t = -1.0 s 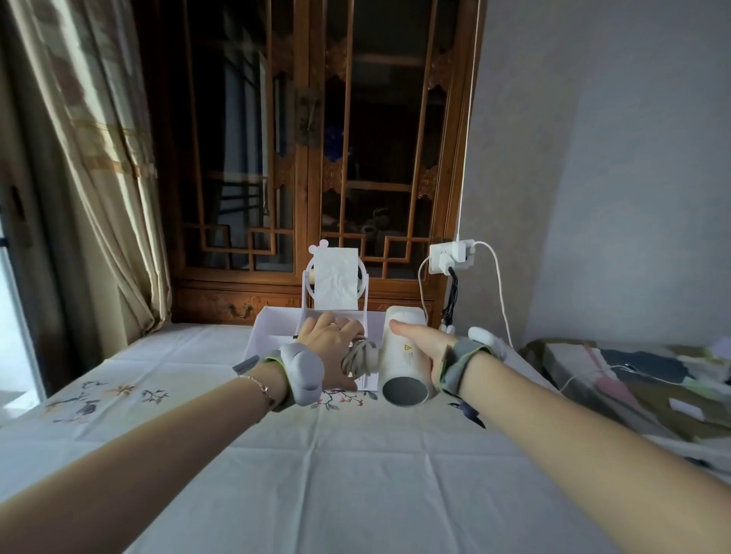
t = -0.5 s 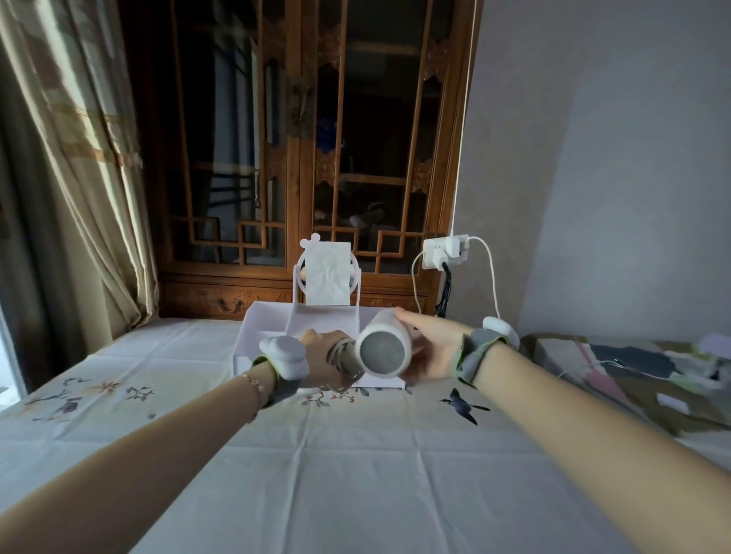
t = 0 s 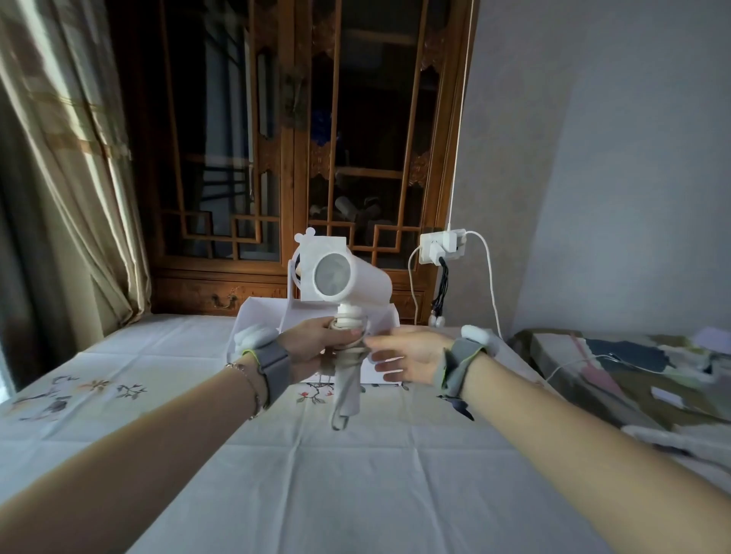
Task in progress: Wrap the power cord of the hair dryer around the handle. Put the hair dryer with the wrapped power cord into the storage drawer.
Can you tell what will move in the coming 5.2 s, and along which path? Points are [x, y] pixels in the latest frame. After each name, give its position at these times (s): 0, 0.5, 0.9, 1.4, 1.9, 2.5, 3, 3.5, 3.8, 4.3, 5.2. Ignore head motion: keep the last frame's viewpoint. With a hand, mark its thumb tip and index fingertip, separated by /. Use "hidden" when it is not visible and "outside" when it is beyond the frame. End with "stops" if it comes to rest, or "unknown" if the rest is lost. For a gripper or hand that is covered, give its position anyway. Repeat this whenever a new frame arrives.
white hair dryer with wrapped cord: [349, 314] [366, 310] [402, 328] [520, 378] [624, 430] [717, 489] outside outside outside outside outside
left hand: [364, 336]/[368, 334] [382, 336]/[389, 324] [420, 354]/[429, 341] [537, 413]/[542, 406] [678, 458]/[670, 461] outside outside outside outside outside outside
right hand: [360, 344]/[366, 348] [358, 364]/[357, 329] [405, 380]/[399, 350] [530, 434]/[526, 405] [645, 501]/[630, 472] outside outside outside outside outside outside

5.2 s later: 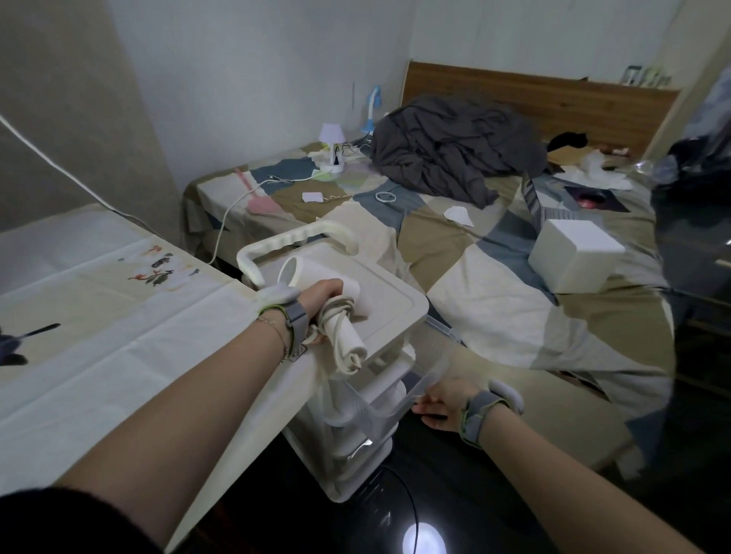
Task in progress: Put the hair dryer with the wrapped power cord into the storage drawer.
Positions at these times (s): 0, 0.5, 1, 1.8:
white hair dryer with wrapped cord: [329, 302] [331, 304] [345, 307] [435, 374]
clear plastic storage drawer: [394, 375] [407, 383] [413, 384] [412, 400]
left hand: [340, 298]/[330, 304] [343, 299]/[333, 304] [364, 306]/[356, 316] [444, 365]/[451, 372]
right hand: [431, 397]/[423, 396] [446, 417]/[438, 414] [453, 423]/[445, 422] [480, 391]/[456, 413]

